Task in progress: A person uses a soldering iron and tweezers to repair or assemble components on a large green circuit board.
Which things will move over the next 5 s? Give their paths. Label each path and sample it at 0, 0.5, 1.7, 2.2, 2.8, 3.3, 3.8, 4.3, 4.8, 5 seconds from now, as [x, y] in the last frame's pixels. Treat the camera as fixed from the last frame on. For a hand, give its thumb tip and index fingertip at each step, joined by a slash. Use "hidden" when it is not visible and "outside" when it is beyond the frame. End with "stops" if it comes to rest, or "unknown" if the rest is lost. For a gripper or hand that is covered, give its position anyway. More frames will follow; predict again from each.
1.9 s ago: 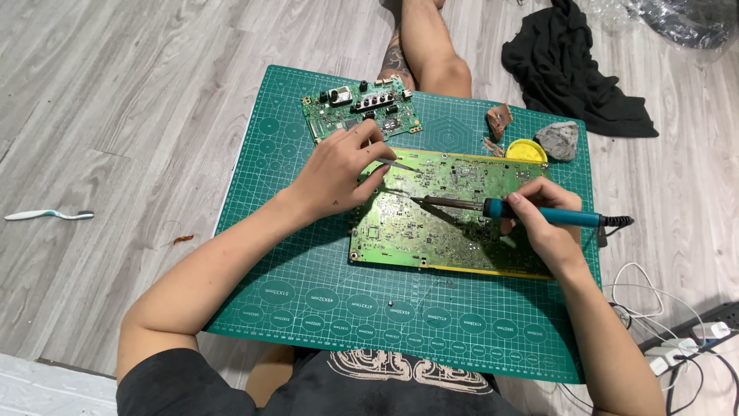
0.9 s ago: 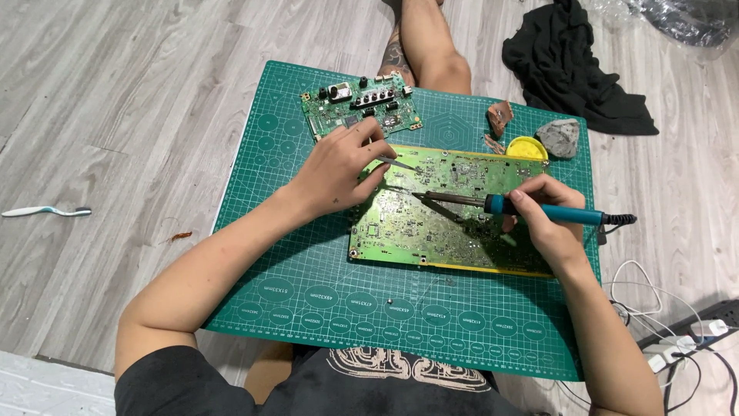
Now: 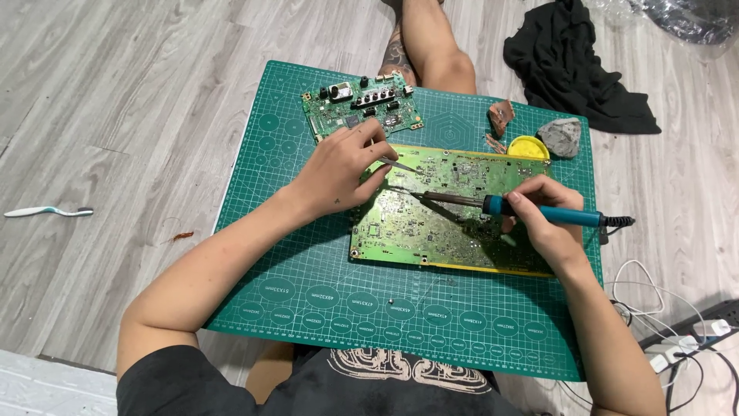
teal soldering iron: [508, 207] [511, 206] [505, 206] [504, 205] [505, 206] [500, 207] [501, 207] [507, 208] [520, 197] [515, 199]
right hand: [512, 194]/[507, 201] [515, 193]/[511, 200] [511, 193]/[507, 200] [508, 194]/[505, 201] [508, 193]/[505, 201] [504, 197]/[499, 202] [506, 197]/[502, 201] [511, 196]/[507, 203] [534, 179]/[514, 188] [523, 184]/[510, 190]

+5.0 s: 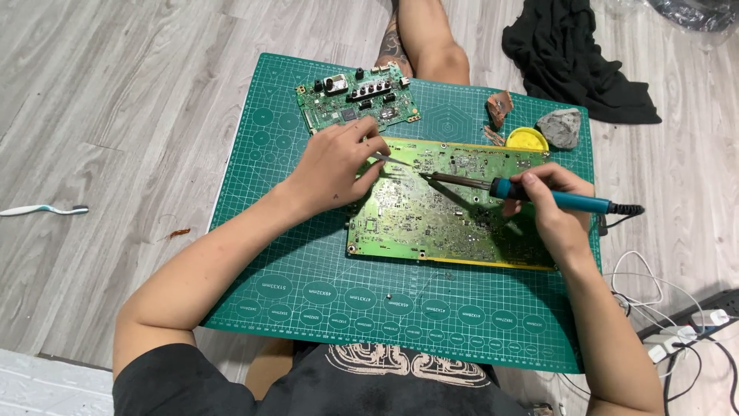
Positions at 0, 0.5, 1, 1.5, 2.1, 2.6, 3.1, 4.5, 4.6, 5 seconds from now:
teal soldering iron: [515, 191] [509, 194] [509, 197] [508, 197] [510, 198] [509, 198] [509, 199] [560, 173] [566, 173] [571, 169]
left hand: [381, 160]/[379, 156] [377, 157]/[375, 154] [378, 161]/[377, 159] [380, 166]/[381, 163] [382, 167]/[385, 169] [384, 163]/[388, 167] [383, 167]/[388, 170] [385, 169]/[392, 166] stops
right hand: [524, 175]/[510, 181] [516, 181]/[508, 184] [518, 182]/[510, 185] [516, 186]/[510, 190] [518, 187]/[511, 189] [516, 189]/[511, 191] [518, 188]/[511, 193] [569, 156]/[572, 167] [579, 153]/[582, 165] [588, 145]/[581, 163]

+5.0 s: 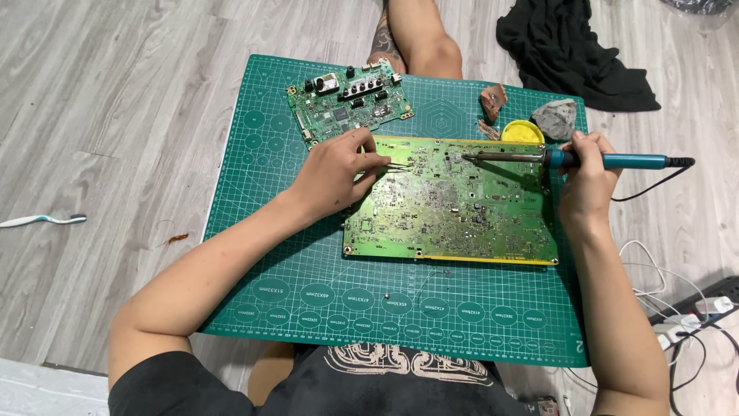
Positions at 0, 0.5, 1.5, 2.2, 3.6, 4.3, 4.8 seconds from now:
right hand: [583, 135]/[576, 153] [579, 135]/[574, 156] [572, 142]/[569, 160] [572, 142]/[568, 158] [591, 146]/[591, 164] stops

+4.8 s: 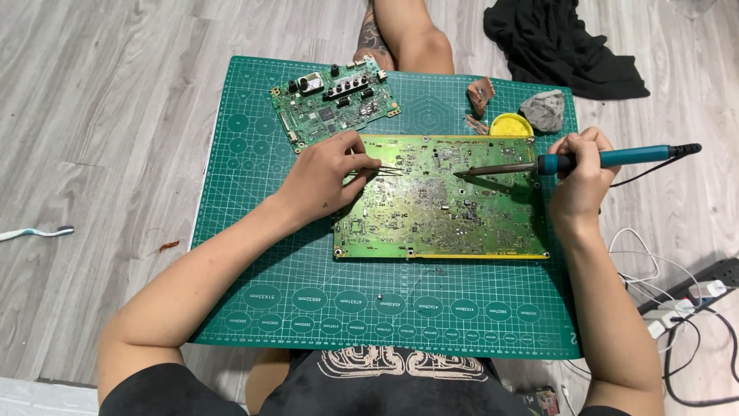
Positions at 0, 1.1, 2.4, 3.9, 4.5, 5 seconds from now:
teal soldering iron: [561, 163] [560, 166] [557, 167] [555, 189] [527, 195] [530, 201]
metal tweezers: [381, 168] [382, 167] [381, 167] [399, 204] [399, 212] [399, 218]
left hand: [367, 172]/[374, 166] [368, 172]/[375, 167] [366, 172]/[375, 167] [383, 199]/[395, 200] [383, 208]/[392, 208] [384, 212]/[395, 212]
right hand: [576, 139]/[575, 155] [577, 142]/[573, 159] [574, 142]/[571, 159] [574, 149]/[561, 176] [539, 162]/[535, 183] [540, 169]/[540, 190]

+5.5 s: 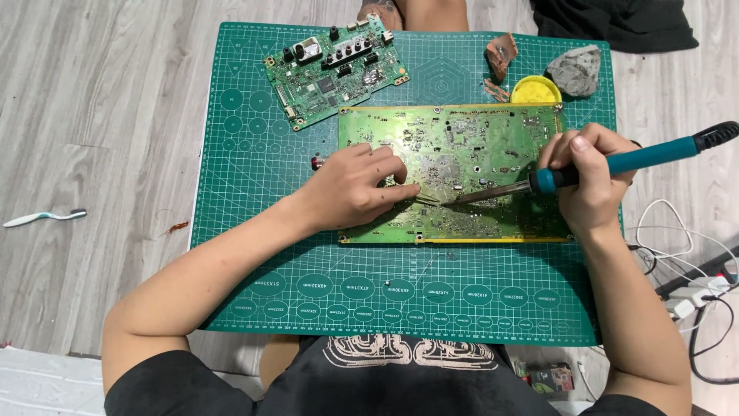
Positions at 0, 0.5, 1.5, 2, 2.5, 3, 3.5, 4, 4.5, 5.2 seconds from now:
teal soldering iron: [561, 177] [558, 200] [574, 197] [571, 199] [570, 195] [569, 196] stops
metal tweezers: [418, 196] [420, 200] [421, 198] [428, 183] [420, 195] [418, 197] [418, 200] [425, 204] [439, 210] [424, 205]
left hand: [404, 190]/[414, 189] [410, 199]/[410, 197] [403, 199]/[413, 194] [401, 189]/[421, 181] [403, 201]/[415, 191] [398, 201]/[413, 190] [397, 201]/[412, 193] [404, 206]/[421, 196] [416, 208]/[434, 204] [403, 206]/[419, 198]
right hand: [576, 140]/[575, 166] [569, 177]/[567, 197] [589, 171]/[592, 193] [581, 174]/[582, 196] [582, 169]/[581, 192] [579, 170]/[578, 193] [578, 170]/[579, 193] [580, 173]/[581, 197] stops

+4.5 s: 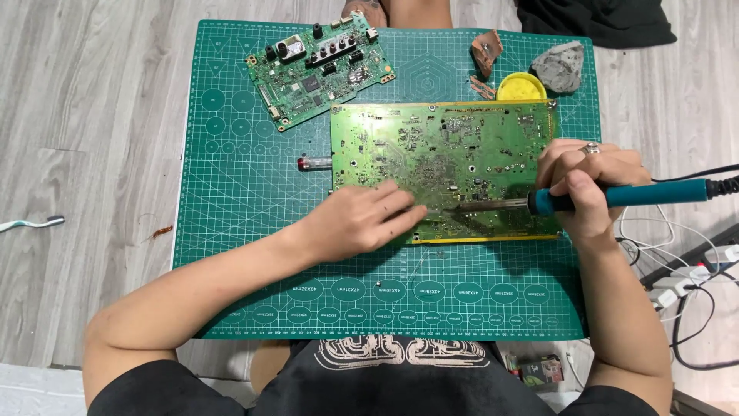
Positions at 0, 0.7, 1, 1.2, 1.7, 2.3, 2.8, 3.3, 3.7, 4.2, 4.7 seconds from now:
teal soldering iron: [560, 200] [557, 201] [559, 200] [559, 200] [559, 199] [559, 197] [560, 195] [570, 190] [589, 148] stops
metal tweezers: [426, 211] [411, 207] [413, 208] [412, 207] [414, 205] [414, 203] [418, 205] [399, 183] [392, 154] [354, 118] [369, 115]
left hand: [404, 210]/[422, 206] [390, 208]/[406, 199] [392, 209]/[408, 200] [389, 204]/[409, 199] [394, 206]/[410, 200] [392, 205]/[408, 196] [392, 201]/[416, 195] [394, 176]/[395, 166] [377, 148]/[379, 143] [345, 120]/[342, 121] [353, 128]/[357, 119]
right hand: [568, 177]/[569, 200] [566, 176]/[570, 198] [569, 176]/[572, 199] [568, 177]/[571, 198] [568, 174]/[572, 196] [568, 173]/[570, 194] [571, 170]/[573, 192] [585, 154]/[583, 185] [614, 105]/[604, 125] [607, 100]/[599, 114] [606, 104]/[599, 122]

